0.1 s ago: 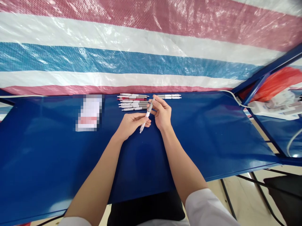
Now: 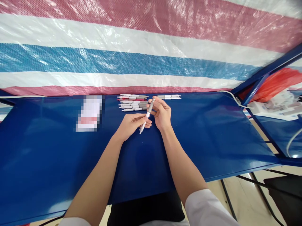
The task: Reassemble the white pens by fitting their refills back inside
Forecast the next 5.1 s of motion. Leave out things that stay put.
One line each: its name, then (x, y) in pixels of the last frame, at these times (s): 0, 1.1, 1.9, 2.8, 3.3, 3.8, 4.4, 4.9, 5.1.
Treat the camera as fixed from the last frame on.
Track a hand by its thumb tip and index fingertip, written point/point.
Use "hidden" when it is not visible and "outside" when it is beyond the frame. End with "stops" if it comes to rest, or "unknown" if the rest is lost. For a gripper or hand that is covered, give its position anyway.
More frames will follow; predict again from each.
white pen barrel: (144, 122) (146, 115) (146, 114) (144, 119) (144, 123) (143, 123) (143, 126) (144, 129) (143, 126)
grey pen grip section: (151, 107) (152, 105) (151, 105) (151, 106) (150, 107) (150, 106) (153, 105) (163, 102) (166, 102)
right hand: (153, 101)/(153, 98) (154, 100)/(155, 99) (153, 100)/(155, 99) (152, 101)/(153, 98) (152, 102)/(152, 99) (152, 102)/(152, 98) (157, 100)/(156, 97) (167, 98)/(167, 94) (172, 97)/(171, 94)

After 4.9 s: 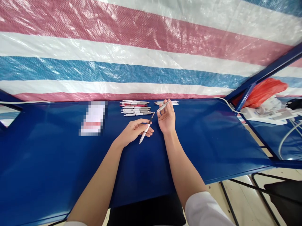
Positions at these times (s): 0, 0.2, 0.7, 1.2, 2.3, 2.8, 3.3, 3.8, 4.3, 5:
white pen barrel: (145, 132) (144, 130) (134, 123) (134, 122) (138, 121) (141, 122) (144, 124) (137, 121) (136, 119) (136, 117)
grey pen grip section: (162, 107) (165, 107) (147, 113) (145, 114) (146, 116) stops
thin black pen refill: (151, 119) (148, 115) (130, 107) (131, 108) (143, 114) (145, 116) (148, 117) (156, 114) (151, 115) (151, 115)
left hand: (150, 125)/(151, 124) (147, 123)/(149, 121) (134, 115)/(134, 111) (134, 115)/(134, 111) (141, 120)/(141, 116) (144, 121)/(142, 117) (149, 128)/(147, 120) (139, 117)/(139, 115) (138, 115)/(135, 113) (140, 118)/(140, 115)
right hand: (166, 104)/(166, 100) (171, 104)/(170, 101) (146, 114)/(142, 112) (145, 115)/(142, 117) (150, 112)/(149, 109) (149, 112)/(148, 112) (149, 112)/(151, 112) (162, 106)/(161, 103) (155, 107)/(152, 105) (153, 108)/(152, 106)

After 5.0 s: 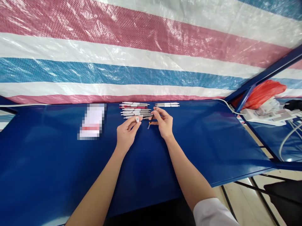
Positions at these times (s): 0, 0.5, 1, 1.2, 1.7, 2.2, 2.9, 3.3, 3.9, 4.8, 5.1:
white pen barrel: (137, 120) (141, 125) (137, 122) (137, 122) (136, 123) (135, 122) (132, 120) (134, 122) (138, 125) (137, 124) (135, 123)
thin black pen refill: (152, 118) (151, 119) (150, 121) (150, 121) (150, 122) (152, 123) (152, 120) (150, 120) (154, 109) (143, 116) (141, 113)
left hand: (141, 122)/(141, 118) (143, 125)/(144, 122) (141, 123)/(138, 121) (141, 122)/(135, 120) (140, 121)/(136, 116) (139, 121)/(135, 115) (134, 119)/(130, 114) (138, 121)/(135, 115) (142, 126)/(145, 124) (139, 124)/(141, 118) (137, 123)/(139, 118)
right hand: (154, 111)/(153, 108) (154, 112)/(152, 109) (154, 112)/(153, 111) (152, 113)/(153, 113) (152, 115)/(151, 114) (153, 121)/(149, 120) (159, 111)/(157, 108) (155, 113)/(153, 110) (161, 101)/(159, 96) (144, 112)/(143, 111) (147, 114)/(146, 111)

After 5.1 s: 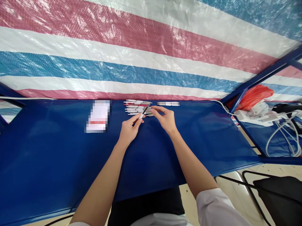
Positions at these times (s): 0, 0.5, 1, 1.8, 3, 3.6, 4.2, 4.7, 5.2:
white pen barrel: (140, 119) (140, 117) (140, 117) (140, 117) (139, 121) (140, 121) (142, 122) (145, 121) (148, 120)
grey pen grip section: (150, 116) (150, 115) (150, 116) (153, 117) (161, 104) (160, 108) (155, 109) (153, 111) (154, 111)
thin black pen refill: (145, 110) (144, 108) (145, 107) (145, 107) (147, 114) (147, 114) (148, 116) hidden hidden
left hand: (142, 119)/(143, 114) (141, 118)/(143, 113) (143, 117)/(144, 113) (144, 117)/(144, 114) (141, 122)/(143, 117) (140, 122)/(143, 117) (144, 123)/(145, 118) (149, 121)/(150, 120) (152, 119)/(152, 118)
right hand: (151, 110)/(150, 108) (155, 115)/(151, 115) (154, 115)/(151, 116) (152, 115)/(152, 112) (161, 101)/(164, 102) (165, 104)/(169, 107) (157, 106)/(159, 105) (155, 109)/(156, 108) (156, 108)/(156, 107)

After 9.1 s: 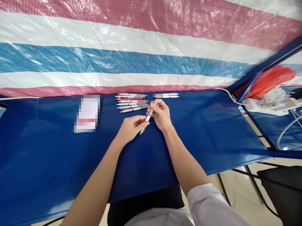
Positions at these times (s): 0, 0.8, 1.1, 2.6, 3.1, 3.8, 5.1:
white pen barrel: (145, 122) (145, 121) (143, 124) (145, 127) (144, 123) (144, 122) (143, 117)
grey pen grip section: (151, 110) (150, 109) (149, 109) (151, 111) (150, 109) (150, 110) (147, 103)
left hand: (150, 123)/(149, 120) (149, 121)/(148, 118) (148, 121)/(149, 119) (148, 123)/(151, 125) (148, 120)/(150, 118) (147, 119)/(149, 118) (146, 115)/(145, 112)
right hand: (151, 104)/(154, 104) (151, 104)/(154, 103) (151, 103)/(151, 102) (151, 105)/(151, 103) (151, 103)/(152, 101) (152, 103)/(151, 102) (155, 100)/(152, 98)

